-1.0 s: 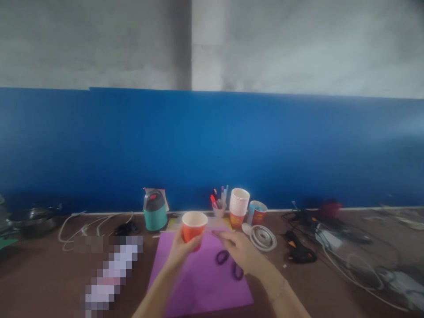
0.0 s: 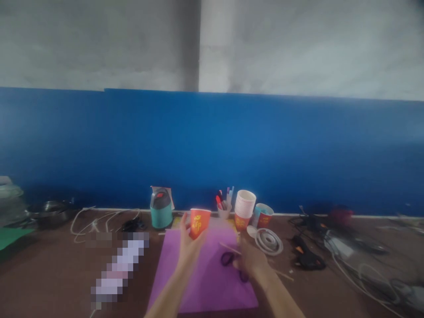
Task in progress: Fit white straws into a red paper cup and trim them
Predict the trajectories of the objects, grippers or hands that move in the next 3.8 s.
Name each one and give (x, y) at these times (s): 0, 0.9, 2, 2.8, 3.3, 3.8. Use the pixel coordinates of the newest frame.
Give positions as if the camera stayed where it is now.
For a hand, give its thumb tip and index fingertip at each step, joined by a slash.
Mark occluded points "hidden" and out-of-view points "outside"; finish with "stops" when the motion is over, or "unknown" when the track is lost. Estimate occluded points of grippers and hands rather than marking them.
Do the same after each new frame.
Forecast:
red paper cup: (199, 223) (215, 227) (209, 241) (214, 234) (225, 253) (212, 229)
black-handled scissors: (235, 261) (250, 238) (275, 243) (260, 248) (260, 236) hidden
long wooden stick: (256, 261) hidden (265, 227) hidden hidden hidden
left hand: (207, 227)/(186, 213) (214, 241)/(197, 215) (214, 259)/(218, 241) (220, 251)/(213, 227) (216, 237)/(219, 228) (210, 234)/(211, 239)
right hand: (241, 263)/(238, 241) (229, 226)/(230, 210) (240, 227)/(236, 227) (233, 233)/(230, 229) (235, 238)/(237, 234) unknown

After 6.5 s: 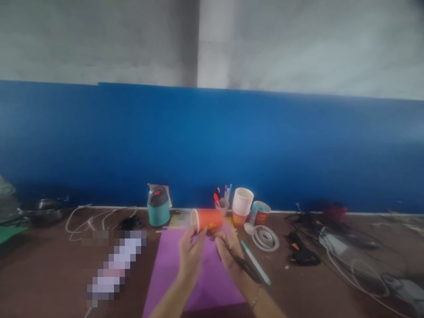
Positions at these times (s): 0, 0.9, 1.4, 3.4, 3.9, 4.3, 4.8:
red paper cup: (207, 220) (209, 220) (210, 220) (196, 218) (196, 220) (197, 222) (197, 224)
black-handled scissors: hidden (239, 257) (240, 257) hidden (241, 295) stops
long wooden stick: hidden hidden (235, 246) hidden (247, 253) (246, 260) (245, 267)
left hand: (204, 229)/(206, 231) (206, 228)/(208, 225) (206, 229)/(208, 224) (192, 221)/(194, 226) unknown

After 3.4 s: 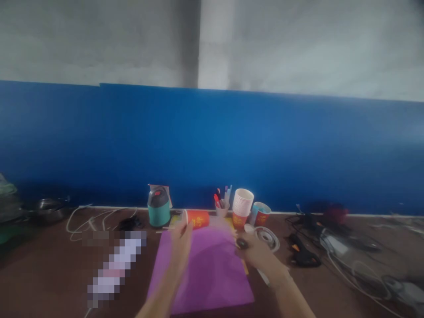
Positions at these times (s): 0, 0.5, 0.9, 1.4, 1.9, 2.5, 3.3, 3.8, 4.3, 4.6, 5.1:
red paper cup: (196, 219) (196, 221) (197, 223) (197, 224) (193, 225) (213, 221) (204, 231) (208, 236) (204, 229) (203, 235) (199, 229)
long wooden stick: hidden (248, 254) (246, 262) (245, 268) (222, 258) (231, 256) (231, 273) (226, 274) (214, 241) (226, 245) (243, 260)

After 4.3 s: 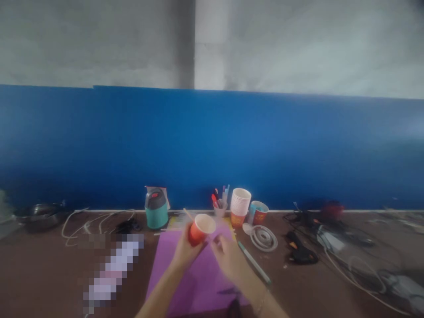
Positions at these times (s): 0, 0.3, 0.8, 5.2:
red paper cup: (201, 230) (200, 235) (196, 230) (199, 255)
long wooden stick: (211, 241) (224, 245) (241, 260) (273, 265)
left hand: (208, 241)/(199, 224) (207, 249)/(207, 236) (204, 241)/(202, 229) (198, 275)/(197, 249)
right hand: (212, 241)/(210, 249) (214, 239)/(212, 251) (222, 239)/(222, 253) (213, 237)/(211, 237)

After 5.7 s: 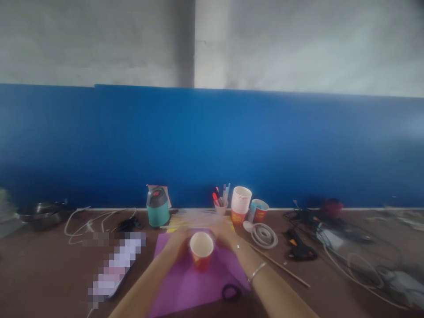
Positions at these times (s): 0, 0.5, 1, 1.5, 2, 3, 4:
bunch of white straws: (199, 227) (201, 226) (198, 199) (220, 227) (220, 229) (198, 227) (205, 214)
right hand: (214, 233)/(211, 234) (221, 224)/(217, 224) (221, 213)/(215, 218) (221, 215)/(224, 230) (219, 217)/(224, 233) (216, 220)/(216, 239) (208, 225)/(202, 232)

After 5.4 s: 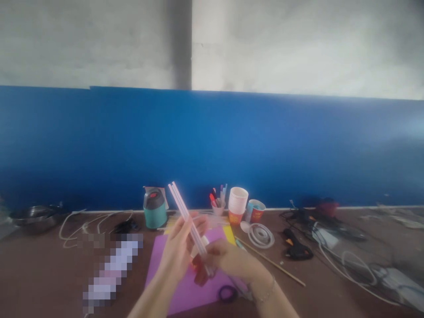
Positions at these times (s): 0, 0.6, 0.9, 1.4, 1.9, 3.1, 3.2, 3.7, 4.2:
bunch of white straws: (191, 229) (193, 229) (194, 230) (194, 231) (198, 229) (217, 247) (217, 248) (218, 253) (215, 254)
left hand: (192, 217)/(195, 214) (196, 220)/(199, 215) (196, 221)/(199, 214) (197, 219)/(200, 215) (203, 223)/(206, 218) (225, 245)/(227, 246) (225, 246)/(227, 248) (222, 244)/(226, 248) (221, 243)/(217, 249)
right hand: (197, 257)/(194, 271) (199, 273)/(198, 280) (199, 279)/(198, 282) (196, 266)/(194, 280) (196, 259)/(194, 277) (218, 224)/(221, 234) (218, 225)/(221, 235) (217, 226)/(221, 239) (215, 227)/(219, 239)

